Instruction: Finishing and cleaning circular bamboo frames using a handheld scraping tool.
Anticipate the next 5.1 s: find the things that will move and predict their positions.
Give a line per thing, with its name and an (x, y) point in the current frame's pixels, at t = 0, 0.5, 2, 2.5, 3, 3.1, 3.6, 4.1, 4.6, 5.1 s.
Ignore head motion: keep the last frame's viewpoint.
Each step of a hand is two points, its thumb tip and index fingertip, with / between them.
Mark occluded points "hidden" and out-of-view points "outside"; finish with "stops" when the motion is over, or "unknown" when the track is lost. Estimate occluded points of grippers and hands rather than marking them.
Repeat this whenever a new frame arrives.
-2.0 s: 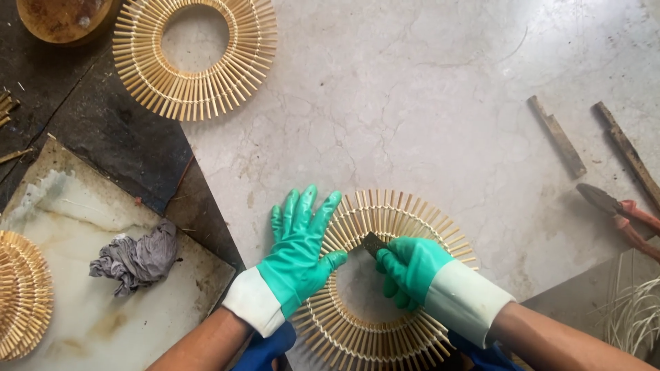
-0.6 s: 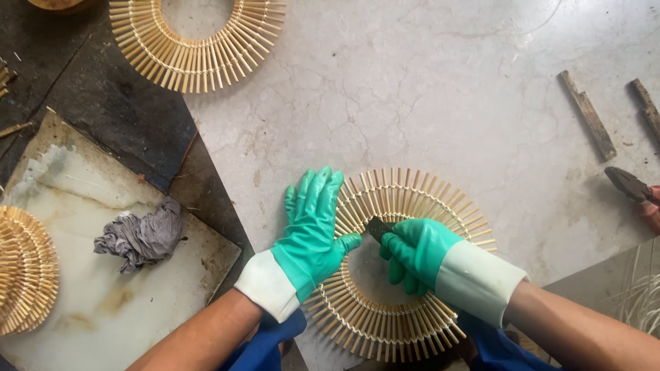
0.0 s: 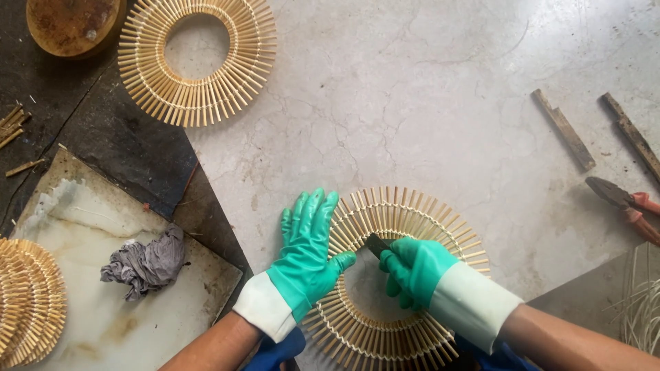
circular bamboo spoke frame: (386, 280) (387, 282) hidden hidden (397, 236) (397, 265) (393, 288) stops
dark flat scraping blade: (376, 245) (375, 247) hidden hidden (370, 249) (373, 250) (382, 251) (381, 252) (378, 254) (376, 261)

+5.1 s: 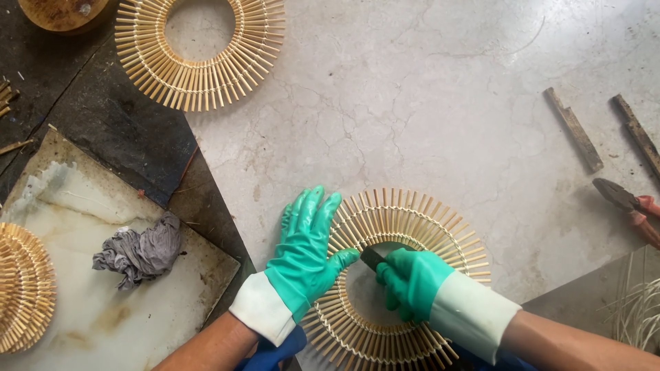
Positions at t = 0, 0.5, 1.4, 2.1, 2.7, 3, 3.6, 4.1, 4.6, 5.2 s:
dark flat scraping blade: (372, 259) (379, 248) (381, 248) (378, 247) (378, 247) (379, 245) (376, 247) stops
right hand: (383, 270)/(383, 285) (389, 256)/(388, 276) (390, 254)/(389, 274) (386, 253)/(386, 272) (387, 256)/(386, 274) (387, 254)/(386, 273) (384, 258)/(386, 269) (383, 256)/(386, 275) (382, 257)/(383, 274) (380, 255)/(380, 272)

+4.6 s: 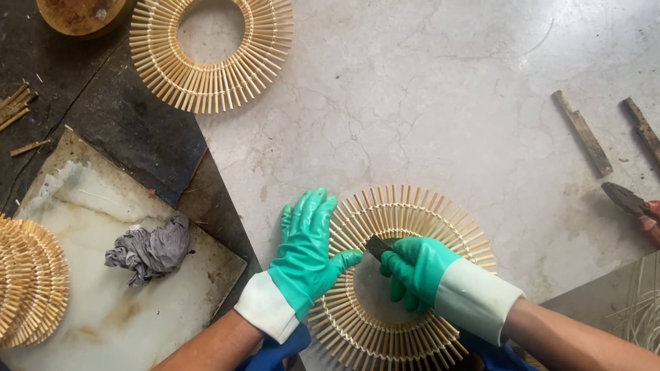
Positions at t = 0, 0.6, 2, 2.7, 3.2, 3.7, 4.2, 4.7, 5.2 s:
left hand: (357, 259)/(329, 200) (358, 259)/(328, 201) (357, 260)/(332, 200) (358, 262)/(343, 190) (356, 262)/(347, 192) (357, 262)/(348, 191) (360, 261)/(339, 190) (360, 259)/(342, 185) (355, 263)/(333, 188)

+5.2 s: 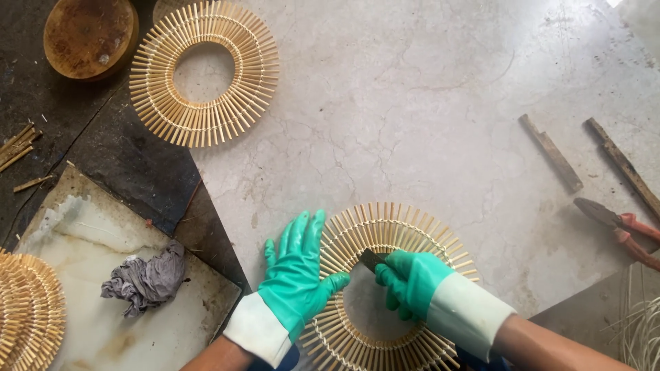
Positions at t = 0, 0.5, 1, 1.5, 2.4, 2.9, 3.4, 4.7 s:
left hand: (346, 281)/(322, 209) (346, 277)/(328, 208) (345, 278)/(327, 206) (343, 278)/(326, 205) (342, 281)/(334, 209) (339, 282)/(310, 214) (339, 282)/(311, 218) (340, 283)/(322, 212)

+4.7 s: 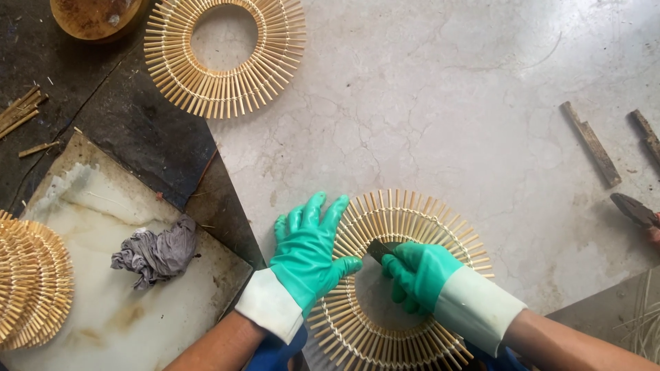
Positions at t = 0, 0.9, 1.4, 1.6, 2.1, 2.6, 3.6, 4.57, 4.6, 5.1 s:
dark flat scraping blade: (378, 250) (385, 248) (386, 239) (388, 246) (383, 245) (391, 241) stops
left hand: (358, 269)/(343, 195) (355, 268)/(346, 193) (357, 272)/(339, 191) (359, 272)/(330, 193) (359, 263)/(338, 189) (359, 267)/(344, 189) (360, 268)/(362, 191) (361, 268)/(350, 190) (361, 267)/(351, 190) (361, 271)/(345, 193)
right hand: (388, 260)/(389, 276) (392, 255)/(394, 275) (394, 251)/(397, 266) (396, 253)/(398, 270) (392, 253)/(394, 271) (397, 250)/(397, 268) (401, 248)/(400, 268) stops

